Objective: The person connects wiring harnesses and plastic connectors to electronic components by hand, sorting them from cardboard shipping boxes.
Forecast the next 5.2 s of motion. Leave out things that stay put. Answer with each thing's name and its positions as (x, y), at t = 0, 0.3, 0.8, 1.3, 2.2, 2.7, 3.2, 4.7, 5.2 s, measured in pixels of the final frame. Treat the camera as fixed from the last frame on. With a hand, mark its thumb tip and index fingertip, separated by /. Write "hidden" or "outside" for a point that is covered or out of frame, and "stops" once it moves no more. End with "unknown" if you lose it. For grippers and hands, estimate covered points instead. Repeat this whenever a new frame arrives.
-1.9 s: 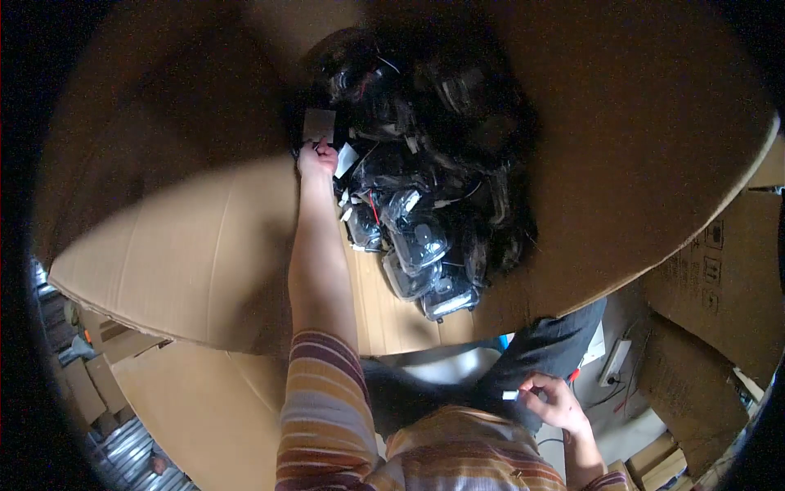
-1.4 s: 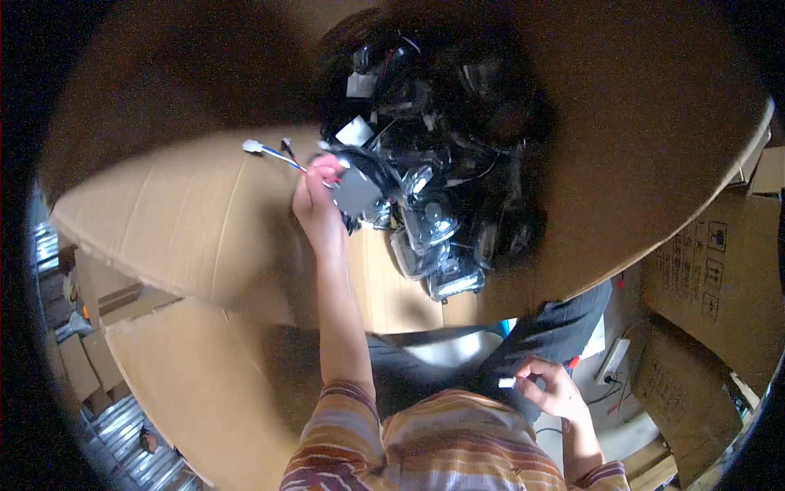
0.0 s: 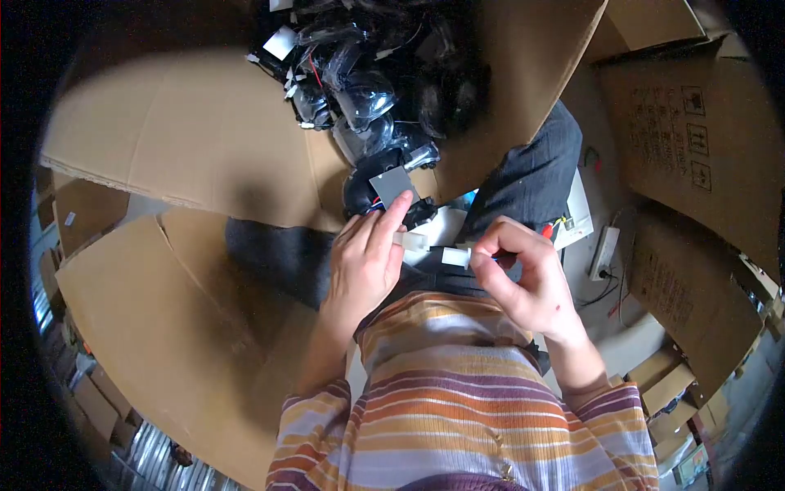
white test plug with wires: (455, 257) (450, 256) (533, 264) (498, 293) (492, 294) (561, 281) (546, 287) (510, 239) (512, 240)
black lamp with wiring harness: (386, 190) (386, 189) (413, 205) (425, 213) (462, 240) (477, 328) hidden hidden hidden
black lamp with wiring harness: (415, 150) (415, 150) (415, 150) (415, 150) (415, 150) (415, 150) (415, 150) (340, 182) (334, 170)
left hand: (394, 242)/(406, 192) (403, 244)/(422, 198) (417, 257)/(426, 242) (409, 279)/(411, 283) (423, 299)/(421, 306) (371, 411)/(357, 403) unknown
right hand: (474, 267)/(481, 263) (469, 257)/(476, 254) (549, 266)/(547, 264) (521, 293)/(521, 287) (513, 301)/(519, 295) (574, 286)/(572, 285) (560, 292)/(558, 291) (526, 244)/(526, 247) (529, 246)/(530, 247)

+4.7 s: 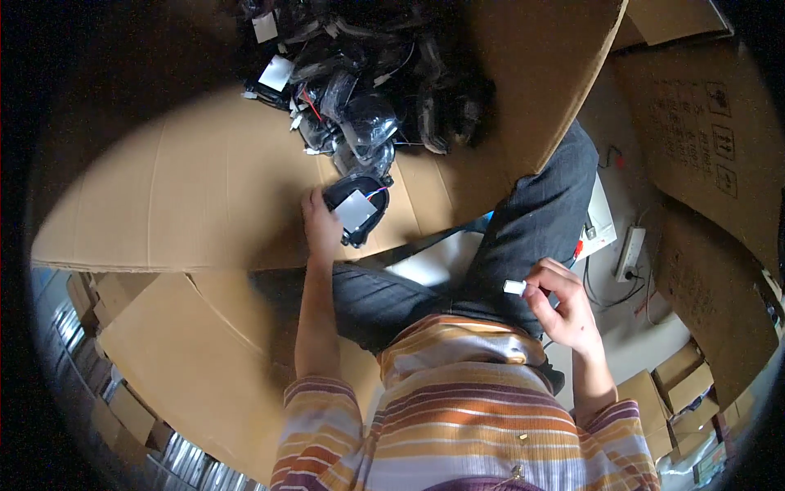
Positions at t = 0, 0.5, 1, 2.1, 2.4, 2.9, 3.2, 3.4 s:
white test plug with wires: (514, 287) (516, 289) (483, 329) (461, 326) (469, 310) (519, 343) (512, 342) (510, 327)
black lamp with wiring harness: (356, 209) (348, 199) (420, 235) (407, 244) (414, 233) (425, 252) (418, 229) (405, 232)
left hand: (334, 212)/(321, 190) (377, 200)/(373, 201) (401, 245)/(410, 250) (427, 299)/(443, 270) (438, 301)/(448, 269) (436, 327)/(446, 317) stops
right hand: (530, 293)/(531, 294) (532, 295)/(533, 295) (502, 334)/(503, 329) (480, 336)/(487, 331) (495, 317)/(498, 314) (538, 346)/(536, 344) (530, 348)/(527, 349) (524, 337)/(522, 337)

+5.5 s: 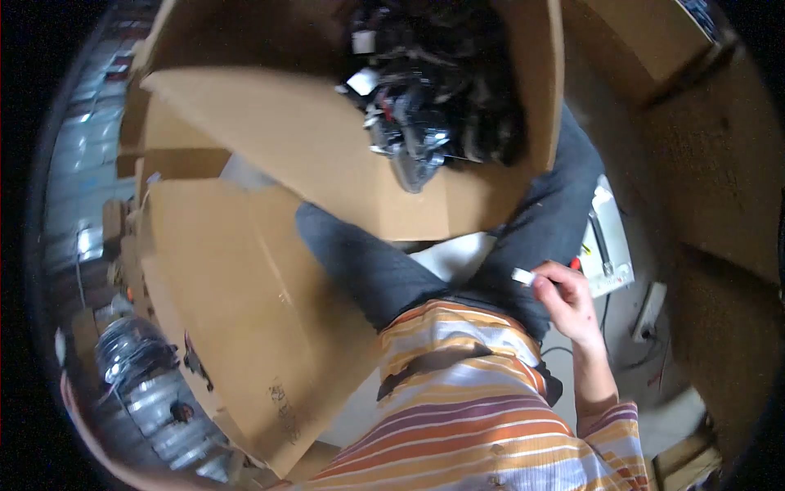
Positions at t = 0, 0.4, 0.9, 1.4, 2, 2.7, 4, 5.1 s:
white test plug with wires: (524, 277) (533, 274) (506, 261) (504, 273) (501, 287) (500, 280) (505, 259) (505, 260)
black lamp with wiring harness: (129, 350) (197, 368) stops
black lamp with wiring harness: (415, 166) (415, 166) (415, 166) (415, 166) (415, 166) (415, 166) (402, 143) (417, 184)
left hand: (85, 359)/(75, 341) (175, 48)/(153, 33) outside outside (164, 255)/(167, 259) (267, 207)/(283, 221) (409, 151)/(409, 153) (430, 168)/(432, 161)
right hand: (535, 284)/(529, 286) (541, 281)/(537, 291) (515, 267)/(514, 265) (496, 237)/(499, 239) (503, 294)/(505, 291) (507, 288)/(509, 285) (521, 263)/(520, 258) (516, 260)/(513, 256)

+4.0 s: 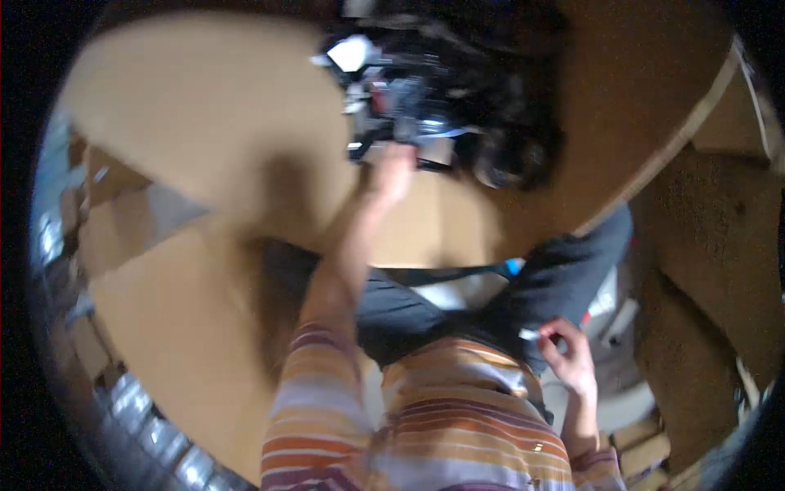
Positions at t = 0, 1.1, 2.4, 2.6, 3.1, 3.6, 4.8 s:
white test plug with wires: (529, 334) (532, 341) (512, 385) (522, 393) (513, 368) (504, 387) (531, 396)
black lamp with wiring harness: (402, 147) (438, 241) (463, 307) (456, 295) (468, 308) (442, 311) (448, 314)
left hand: (411, 158)/(410, 159) (463, 229)/(464, 216) (458, 378)/(461, 376) (463, 383)/(467, 376) (473, 362)/(479, 360) (455, 354)/(463, 352) (448, 371)/(456, 366)
right hand: (545, 341)/(544, 336) (543, 344)/(541, 341) (529, 392)/(529, 385) (522, 392)/(524, 384) (534, 376)/(534, 372) (521, 391)/(521, 385) (543, 399)/(542, 396)

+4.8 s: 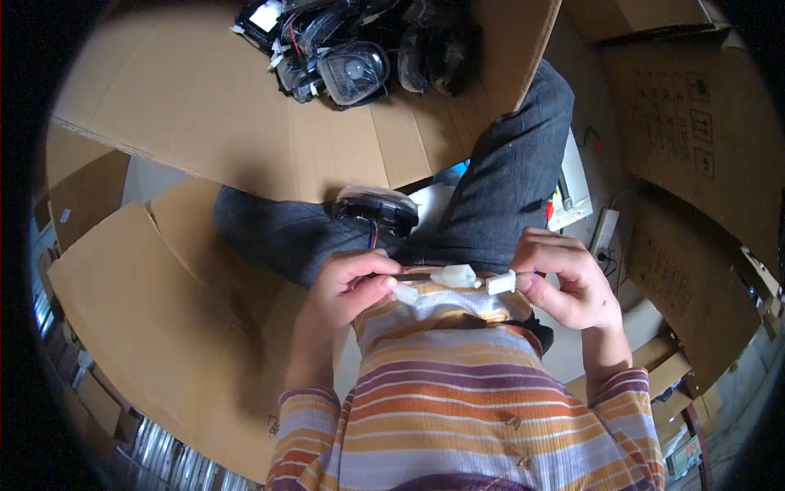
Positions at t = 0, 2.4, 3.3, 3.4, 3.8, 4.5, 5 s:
white test plug with wires: (500, 284) (502, 229) (484, 211) (486, 211) (486, 209) (473, 247) (519, 230)
black lamp with wiring harness: (353, 74) (361, 77) (367, 104) (367, 107) (354, 139) (374, 151) (386, 186)
black lamp with wiring harness: hidden hidden hidden hidden (362, 80) (383, 101) (393, 122)
left hand: (392, 278)/(401, 272) (369, 53)/(370, 46) (390, 89)/(381, 86) (390, 92)/(384, 95) (353, 125)/(358, 126) (382, 154)/(399, 157) (409, 244)/(423, 239)
right hand: (517, 284)/(516, 282) (520, 229)/(515, 234) (503, 212)/(500, 219) (506, 212)/(502, 217) (505, 212)/(501, 218) (493, 249)/(493, 247) (530, 240)/(528, 241)

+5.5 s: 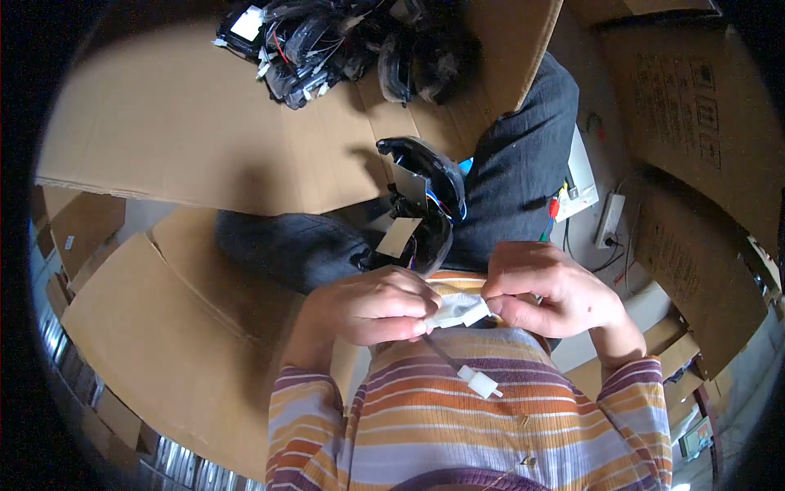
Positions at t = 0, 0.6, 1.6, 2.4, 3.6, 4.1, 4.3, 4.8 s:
white test plug with wires: (476, 312) (469, 318) (509, 283) (489, 299) (449, 169) (453, 234) (449, 250) (449, 271)
black lamp with wiring harness: (411, 239) (407, 244) (407, 214) (411, 213) (418, 235) (398, 182) (389, 180) (390, 171)
black lamp with wiring harness: (426, 172) (422, 178) (389, 152) (392, 153) (389, 173) (475, 149) (474, 171) (447, 188)
left hand: (423, 331)/(417, 330) (427, 339)/(422, 333) (391, 266)/(397, 248) (413, 286)/(414, 277) (401, 337)/(403, 321) (406, 222)/(404, 203) (445, 238)/(449, 210) (442, 257)/(457, 248)
right hand: (499, 310)/(497, 304) (495, 320)/(496, 313) (533, 288)/(530, 282) (514, 303)/(518, 297) (461, 173)/(451, 184) (460, 240)/(452, 251) (453, 255)/(448, 263) (463, 275)/(453, 274)

